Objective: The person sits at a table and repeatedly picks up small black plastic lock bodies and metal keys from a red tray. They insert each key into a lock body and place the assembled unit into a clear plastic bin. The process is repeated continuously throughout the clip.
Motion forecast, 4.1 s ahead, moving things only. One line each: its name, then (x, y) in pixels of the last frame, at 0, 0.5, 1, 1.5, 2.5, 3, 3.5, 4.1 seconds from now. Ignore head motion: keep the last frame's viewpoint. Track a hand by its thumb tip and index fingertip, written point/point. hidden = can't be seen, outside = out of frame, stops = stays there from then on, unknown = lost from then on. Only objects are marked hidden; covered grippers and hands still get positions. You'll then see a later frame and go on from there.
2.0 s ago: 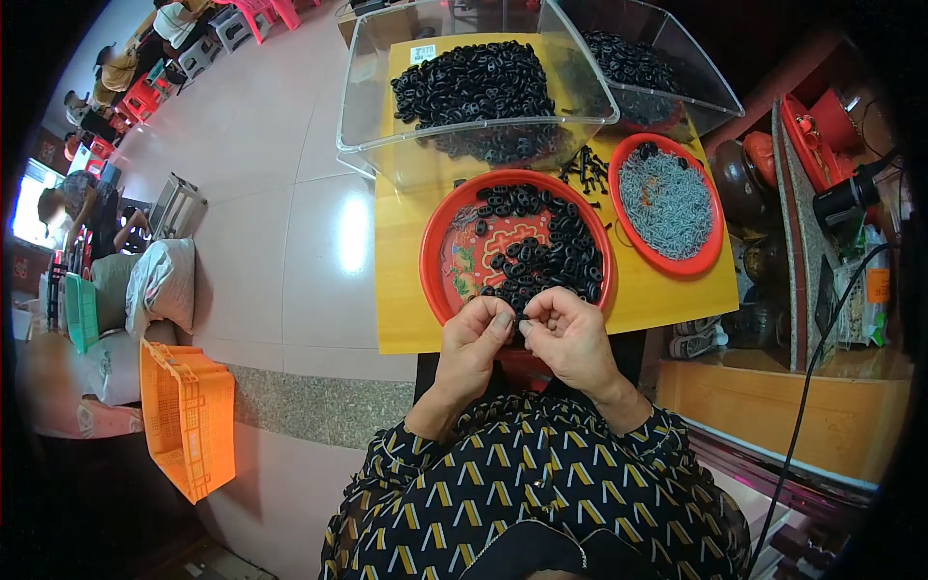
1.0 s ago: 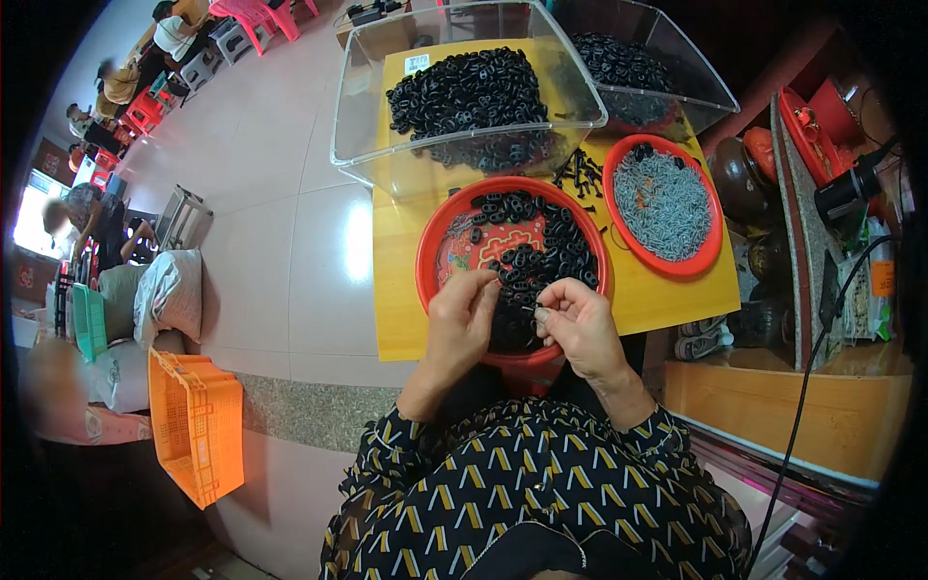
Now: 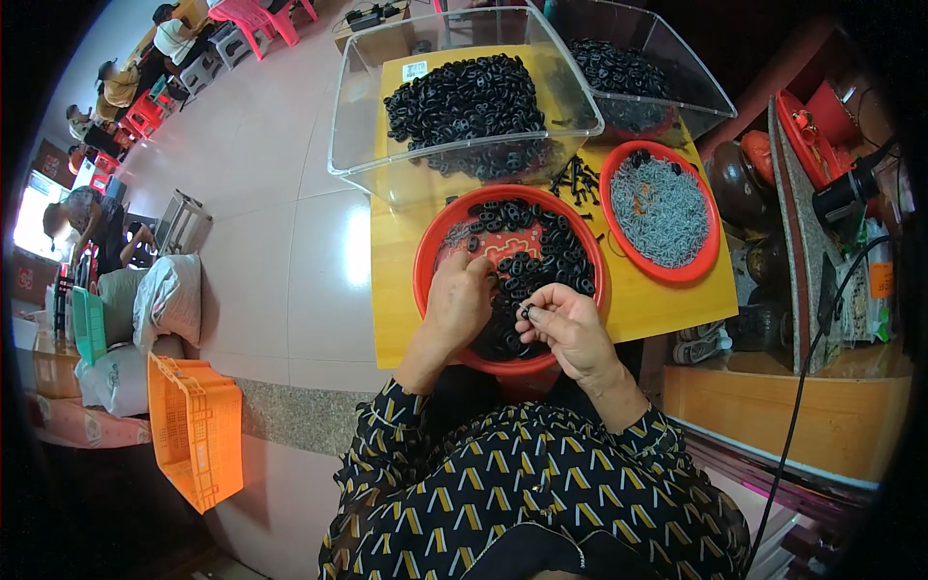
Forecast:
small black plastic insert with metal prongs: (525, 312) (527, 309) (516, 314) (515, 320) (513, 331) hidden hidden hidden
black oval plastic lock body: hidden hidden (495, 317) (497, 322) (506, 336) (506, 331) (502, 326) hidden
left hand: (487, 279)/(487, 270) (494, 294)/(488, 289) (492, 326)/(494, 303) (493, 331)/(495, 306) (503, 342)/(509, 324) (507, 336)/(511, 317) (499, 337)/(498, 312) (480, 339)/(472, 321)
right hand: (532, 310)/(527, 306) (534, 306)/(529, 302) (522, 316)/(521, 311) (517, 323)/(517, 316) (521, 333)/(514, 324) (516, 328)/(516, 324) (520, 321)/(514, 325) (633, 143)/(622, 146)

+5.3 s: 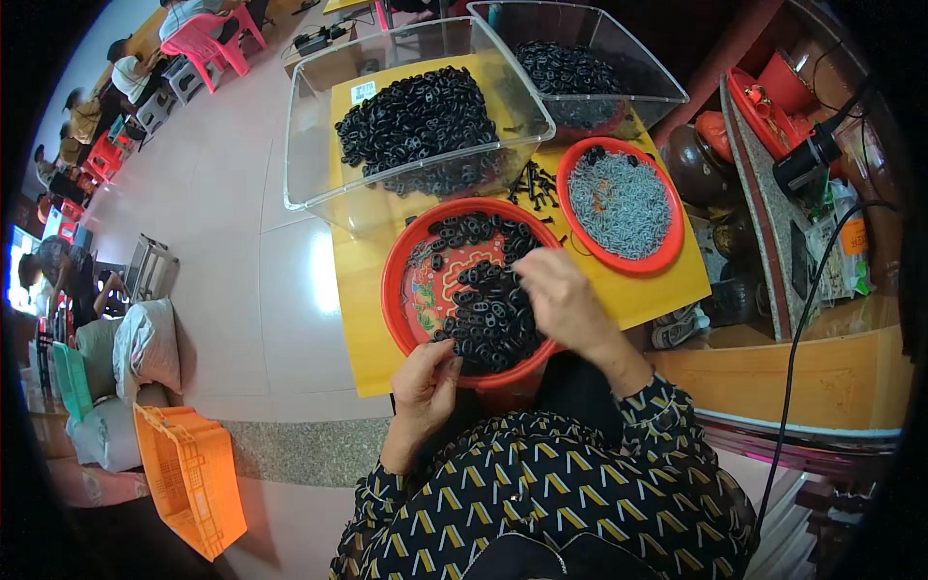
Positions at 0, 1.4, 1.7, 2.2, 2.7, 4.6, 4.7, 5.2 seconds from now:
small black plastic insert with metal prongs: hidden (524, 294) (527, 297) (541, 286) (538, 299) (487, 341) (487, 341) (501, 330)
left hand: (455, 361)/(450, 347) (428, 311)/(416, 302) (430, 314)/(420, 298) (443, 306)/(434, 285) (451, 305)/(442, 299) (473, 338)/(478, 348) (478, 337)/(482, 349) (467, 333)/(472, 321)
right hand: (532, 284)/(524, 270) (532, 298)/(530, 287) (535, 300)/(530, 290) (543, 292)/(540, 282) (538, 295)/(532, 290) (488, 346)/(491, 341) (488, 346)/(491, 341) (501, 333)/(502, 327)

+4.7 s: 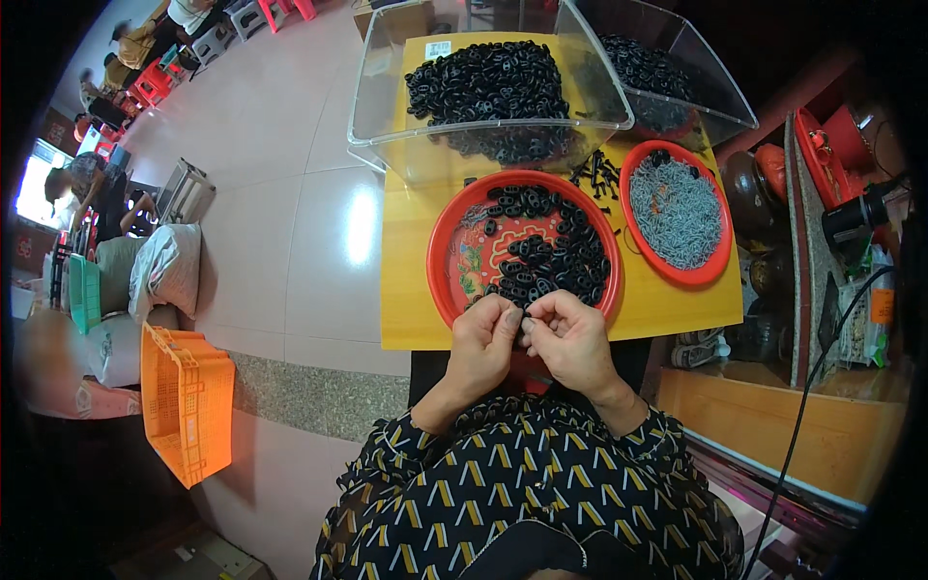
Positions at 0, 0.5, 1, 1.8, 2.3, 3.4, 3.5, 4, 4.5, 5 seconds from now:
small black plastic insert with metal prongs: (525, 316) (540, 308) (549, 306) (550, 296) (534, 308) (531, 317) (531, 318) hidden hidden hidden
black oval plastic lock body: hidden hidden hidden (527, 286) (520, 315) (520, 320) (520, 322) (522, 324) (525, 323) (518, 316)
left hand: (517, 311)/(517, 323) (506, 304)/(513, 293) (527, 301)/(529, 299) (523, 294)/(524, 281) (517, 328)/(518, 302) (518, 336)/(516, 306) (519, 337)/(518, 308) (518, 336)/(522, 309) (522, 332)/(525, 313) (517, 329)/(517, 304)
right hand: (525, 322)/(529, 317) (540, 311)/(541, 306) (550, 311)/(552, 306) (558, 301)/(552, 290) (542, 308)/(535, 301) (533, 321)/(532, 315) (534, 323)/(531, 316) (535, 325)/(530, 316) (534, 324)/(535, 318) (537, 315)/(529, 310)

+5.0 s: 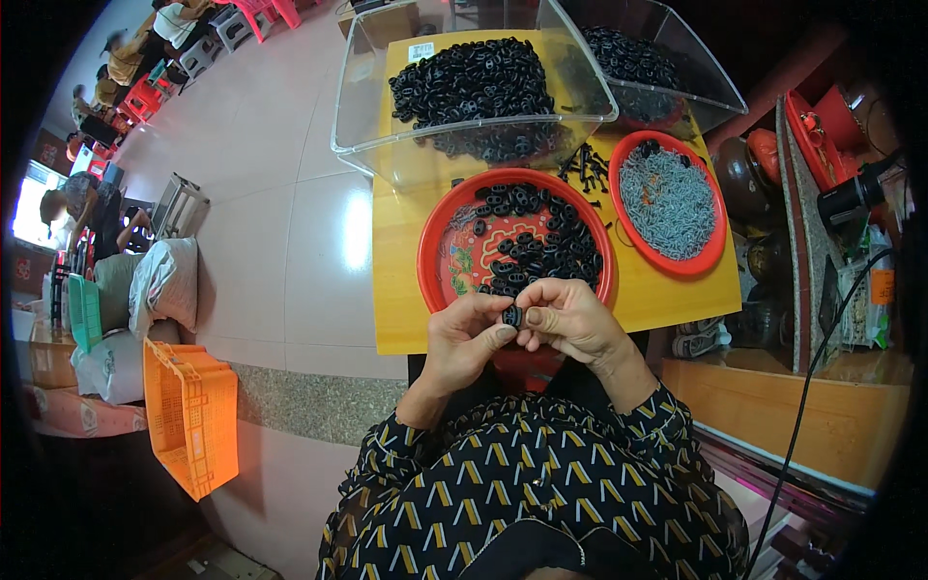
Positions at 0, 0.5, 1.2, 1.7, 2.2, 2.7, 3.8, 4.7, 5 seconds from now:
black oval plastic lock body: hidden hidden hidden hidden (549, 265) (519, 309) (520, 328) (528, 331) (686, 79)
left hand: (510, 328)/(509, 304) (512, 342)/(505, 307) (480, 334)/(478, 315) (483, 330)/(481, 314) (503, 326)/(496, 299) (522, 325)/(518, 296) (515, 339)/(514, 318) stops
right hand: (529, 314)/(520, 309) (531, 329)/(532, 333) (592, 225)/(587, 215) (567, 234)/(568, 230) (558, 255)/(551, 259) (533, 299)/(516, 301) (537, 318)/(528, 317) (542, 332)/(540, 326) (700, 93)/(692, 90)

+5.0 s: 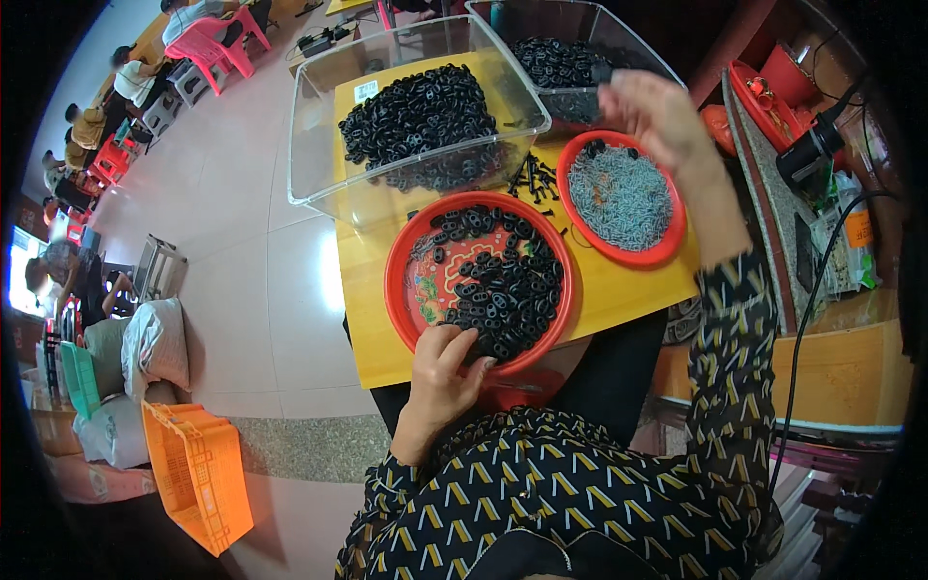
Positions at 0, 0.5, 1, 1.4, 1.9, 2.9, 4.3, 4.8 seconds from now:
small black plastic insert with metal prongs: hidden hidden hidden hidden (489, 316) (437, 322) (483, 328) (484, 329)
left hand: (484, 360)/(474, 334) (478, 356)/(469, 335) (415, 318)/(414, 305) (431, 305)/(423, 297) (424, 289)/(420, 276) (430, 330)/(428, 332) (466, 330)/(459, 315) (477, 334)/(472, 327)
right hand: (618, 85)/(611, 83) (557, 252)/(547, 247) (543, 257)/(538, 251) (522, 304)/(523, 296) (504, 315)/(494, 305) (441, 308)/(440, 310) (486, 332)/(488, 329) (486, 332)/(487, 335)

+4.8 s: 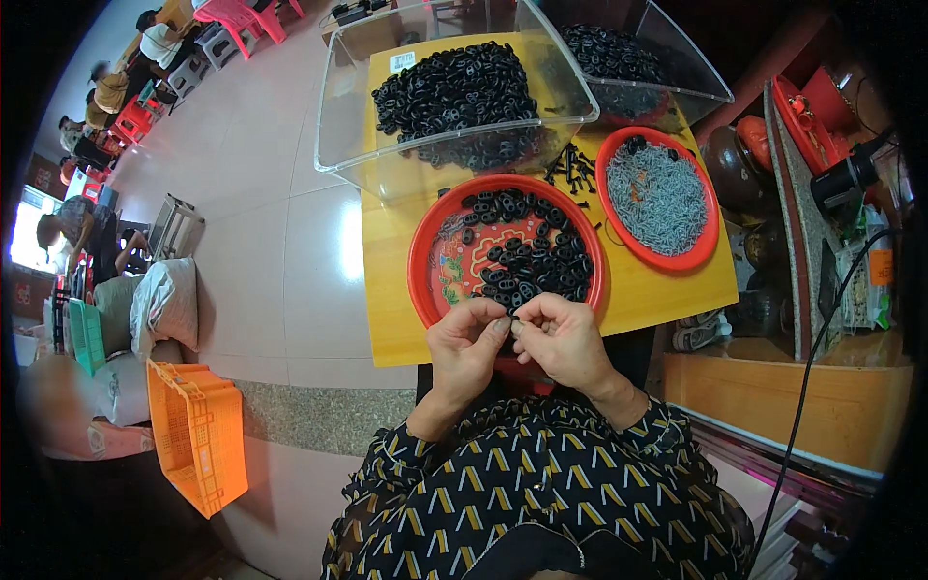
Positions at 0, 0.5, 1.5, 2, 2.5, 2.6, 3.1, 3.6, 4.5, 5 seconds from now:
small black plastic insert with metal prongs: (513, 318) (540, 296) (523, 313) (524, 319) (518, 321) hidden hidden hidden hidden hidden
black oval plastic lock body: hidden hidden (496, 315) (504, 321) (509, 327) (513, 332) (515, 331) (508, 316) hidden hidden
left hand: (505, 322)/(501, 314) (490, 258)/(499, 248) (492, 325)/(493, 299) (502, 332)/(503, 306) (505, 337)/(510, 313) (507, 339)/(513, 316) (512, 338)/(517, 317) (502, 327)/(506, 300) (489, 341)/(486, 322) (502, 349)/(504, 329)
right hand: (515, 321)/(515, 324) (541, 298)/(540, 296) (527, 315)/(527, 311) (524, 322)/(527, 317) (523, 326)/(522, 318) (525, 330)/(522, 321) (524, 332)/(524, 325) (537, 309)/(527, 309) (640, 109)/(635, 118) (577, 297)/(564, 283)

